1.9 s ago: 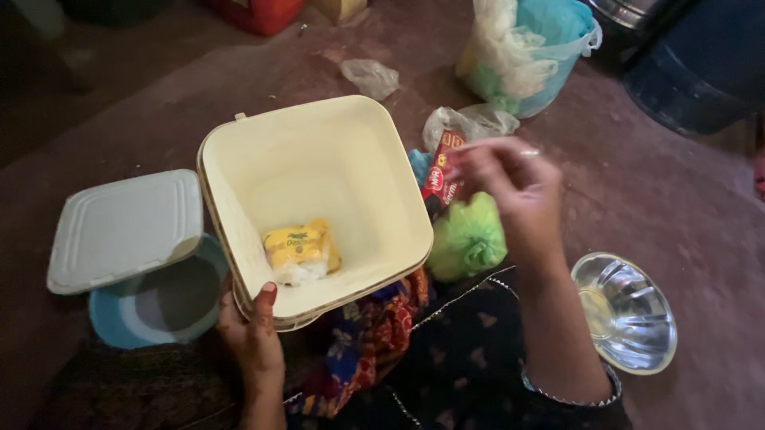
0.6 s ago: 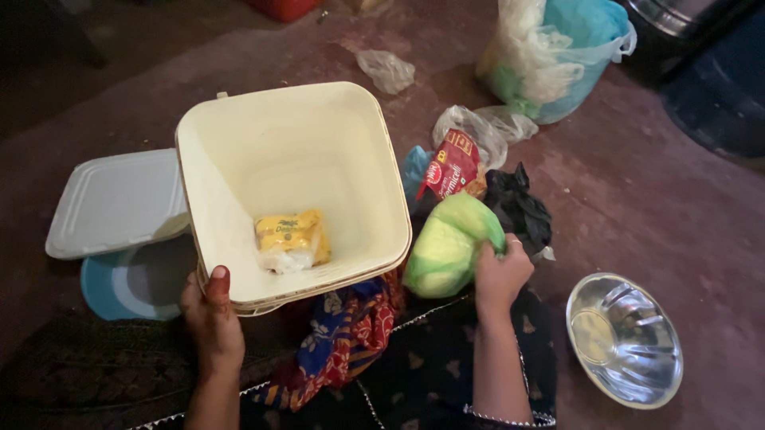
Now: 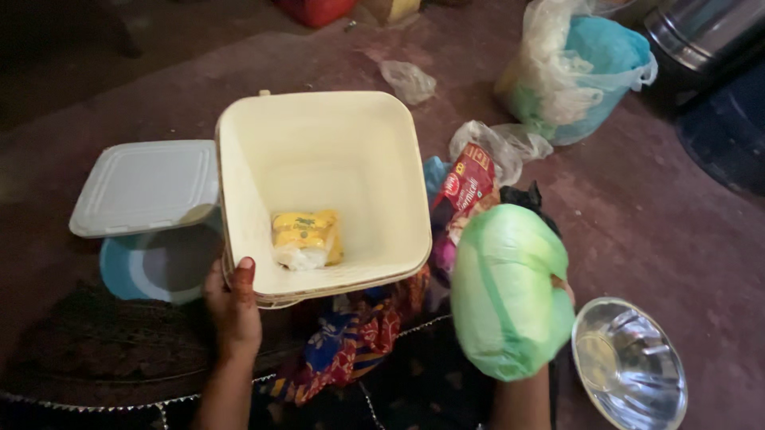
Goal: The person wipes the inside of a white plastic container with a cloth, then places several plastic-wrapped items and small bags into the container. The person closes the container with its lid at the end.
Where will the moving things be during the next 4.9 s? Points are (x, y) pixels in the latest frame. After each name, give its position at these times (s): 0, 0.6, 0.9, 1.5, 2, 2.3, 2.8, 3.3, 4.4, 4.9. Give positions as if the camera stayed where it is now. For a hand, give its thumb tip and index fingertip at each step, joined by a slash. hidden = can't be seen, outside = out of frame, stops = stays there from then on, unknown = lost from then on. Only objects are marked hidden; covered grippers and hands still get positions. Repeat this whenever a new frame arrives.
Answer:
white square plastic container: (323, 195) (319, 201) (330, 204) (360, 247) (343, 231) (329, 220) stops
filled green plastic bag: (510, 290) (403, 242) (379, 253) (357, 267) (342, 225) (324, 206) (325, 200) stops
small yellow packet: (306, 239) (306, 239) (306, 239) (306, 239) (306, 239) (306, 239) (281, 241) (288, 241) (287, 243) (290, 249)
left hand: (249, 261)/(246, 246) (262, 266)/(253, 245) (266, 271)/(256, 248) (284, 263)/(278, 242) (275, 259)/(270, 237) (270, 258)/(262, 231) (272, 261)/(258, 230) (277, 265)/(260, 236) (277, 268)/(264, 241) (275, 267)/(265, 240)
right hand: (527, 270)/(532, 255) (462, 224)/(476, 214) (442, 219)/(442, 200) (400, 223)/(399, 207) (376, 197)/(369, 175) (347, 189)/(336, 169) (309, 247)/(289, 239) (297, 278)/(299, 262) (308, 279)/(302, 267) (318, 290)/(326, 266)

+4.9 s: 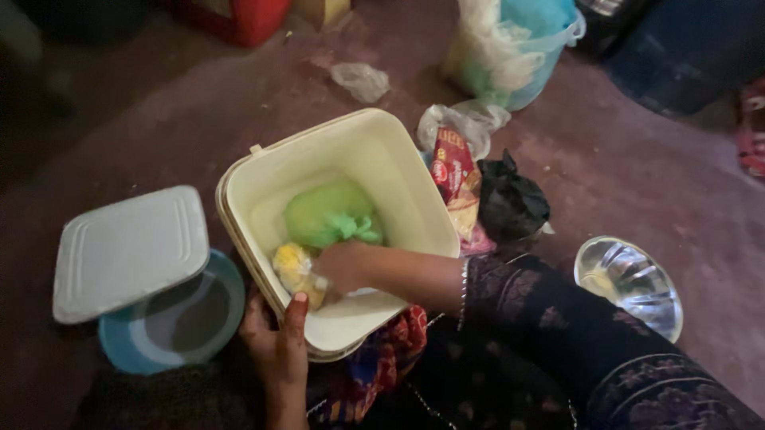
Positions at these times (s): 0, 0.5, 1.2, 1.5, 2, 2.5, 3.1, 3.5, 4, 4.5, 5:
white square plastic container: (338, 231) (335, 227) (326, 220) (318, 209) (308, 204) stops
red vermicelli packet: (454, 177) (454, 177) (454, 177) (472, 165) (492, 176) (514, 218) (432, 300) (432, 313) (428, 318) (416, 315) (373, 320)
left hand: (301, 295)/(280, 272) (302, 294)/(279, 271) (289, 285)/(271, 268) (270, 269)/(262, 262) (248, 254)/(239, 242) (421, 322)/(395, 292) (379, 325)/(373, 303) (368, 308)/(352, 283) (372, 311)/(381, 295) (409, 309)/(387, 299) (369, 319)/(355, 306)
right hand: (335, 305)/(334, 279) (345, 284)/(302, 207) (489, 113)/(477, 108) (459, 184)/(501, 163) (494, 204)/(489, 172) (556, 234)/(545, 223) (485, 294)/(481, 291) (592, 333)/(524, 300) (437, 305)/(441, 271) (442, 272)/(448, 266) (401, 340)/(391, 296)

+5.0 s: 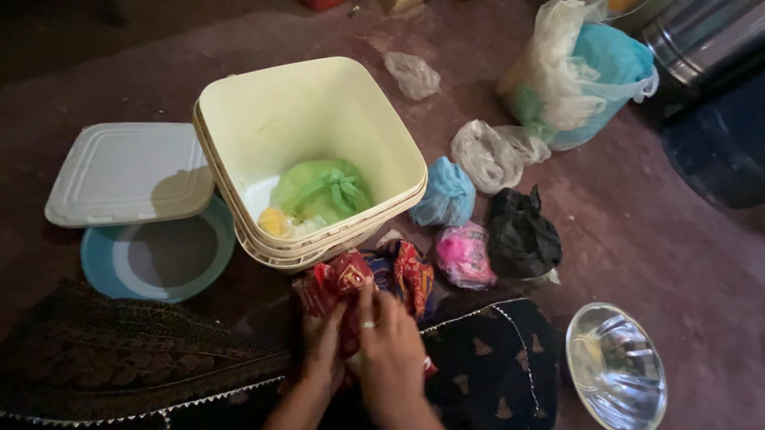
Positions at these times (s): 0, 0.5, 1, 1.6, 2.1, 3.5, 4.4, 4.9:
white square plastic container: (310, 164) (310, 164) (310, 164) (345, 199) (341, 209) (344, 206) (348, 202) (323, 172)
red vermicelli packet: (347, 299) (380, 289) (465, 285) (322, 171) (310, 172) (304, 174) (316, 171) (300, 170)
left hand: (346, 300)/(337, 284) (360, 305)/(373, 288) (306, 244)/(235, 226) (290, 264)/(240, 217) (278, 279)/(250, 227) (284, 283)/(250, 227) (276, 265)/(247, 223) (260, 242)/(227, 197)
right hand: (368, 325)/(370, 278) (360, 339)/(417, 291) (442, 328)/(495, 285) (363, 187)/(318, 136) (327, 180)/(308, 150) (324, 178)/(312, 149) (315, 197)/(299, 146) (542, 193)/(538, 203)

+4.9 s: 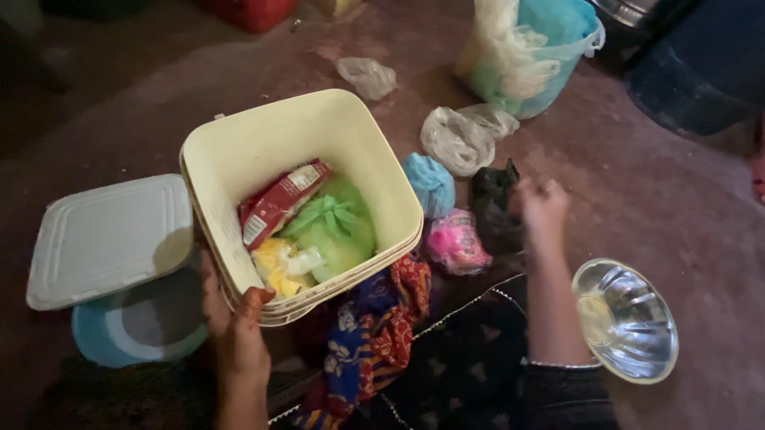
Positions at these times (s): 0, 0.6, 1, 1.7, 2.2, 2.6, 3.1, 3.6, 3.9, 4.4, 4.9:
white square plastic container: (302, 205) (298, 203) (303, 200) (304, 206) (307, 203) (307, 210) (307, 215) (315, 222) stops
pink plastic packet: (457, 241) (453, 241) (462, 239) (463, 239) (488, 230) (497, 235) (435, 220) (283, 235) (294, 250) stops
left hand: (256, 289)/(213, 251) (256, 275)/(211, 231) (262, 277)/(215, 232) (265, 288)/(217, 244) (264, 288)/(216, 247) (268, 295)/(219, 252) (282, 313)/(230, 271) (282, 325)/(229, 278) stops
right hand: (522, 175)/(521, 184) (430, 276)/(451, 225) (442, 240)/(446, 227) (444, 236)/(446, 223) (507, 210)/(510, 208) (528, 212)/(533, 197) (515, 162)/(507, 139) (317, 187)/(316, 174) (320, 233)/(329, 205) (317, 262)/(298, 217) (317, 263)/(304, 215)

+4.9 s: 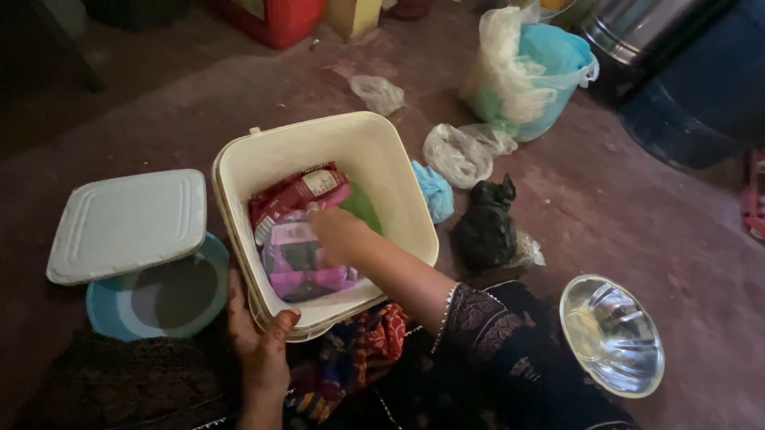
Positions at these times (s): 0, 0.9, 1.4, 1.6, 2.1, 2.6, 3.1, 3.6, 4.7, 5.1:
white square plastic container: (325, 222) (316, 200) (308, 199) (308, 199) (311, 201) (316, 203) (317, 195) (332, 223) (335, 235) (331, 230)
knotted blue plastic bag: (434, 192) (423, 199) (426, 208) (428, 211) (430, 221) (458, 216) (500, 200) (551, 218) (345, 188) (325, 188)
left hand: (290, 314)/(241, 269) (272, 265)/(228, 232) (260, 261)/(222, 226) (262, 262)/(223, 225) (265, 262)/(224, 225) (269, 256)/(200, 234) (359, 262)/(330, 246) (373, 320)/(359, 302) (363, 335)/(363, 309) (362, 333)/(361, 306)
right hand: (324, 263)/(315, 218) (415, 237)/(434, 182) (429, 232)/(433, 190) (420, 240)/(434, 201) (427, 233)/(442, 209) (457, 218)/(470, 208) (535, 216)/(518, 200) (568, 239)/(562, 203) (327, 202)/(327, 181) (316, 240)/(330, 168)

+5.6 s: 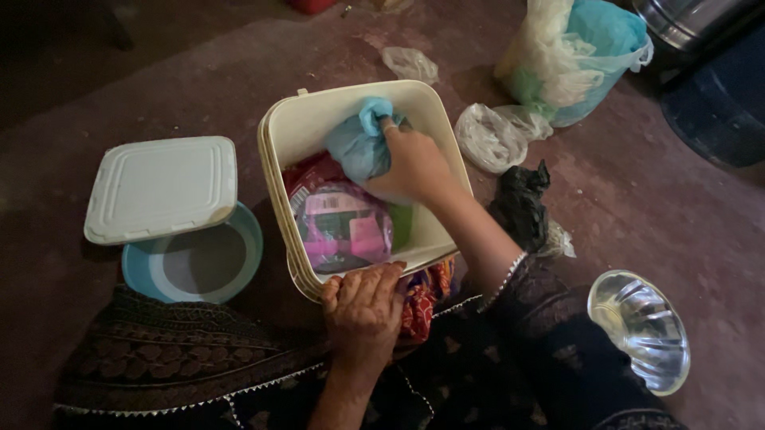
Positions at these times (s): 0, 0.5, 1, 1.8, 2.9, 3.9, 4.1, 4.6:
white square plastic container: (363, 189) (359, 183) (357, 182) (351, 163) (368, 162) (371, 181) (376, 183) (363, 190)
filled black plastic bag: (521, 211) (521, 211) (521, 211) (521, 211) (525, 220) (500, 226) (537, 196) (492, 171)
left hand: (401, 285)/(396, 263) (404, 279)/(392, 259) (397, 272)/(389, 248) (401, 243)/(386, 221) (402, 238)/(384, 219) (403, 272)/(395, 245) (401, 290)/(399, 257) (403, 292)/(404, 257)
right hand: (364, 181)/(386, 116) (372, 176)/(394, 136) (365, 183)/(384, 132) (387, 170)/(372, 154) (517, 217)/(560, 212) (507, 228)/(528, 208) (547, 202)/(552, 191) (525, 181)/(500, 177)

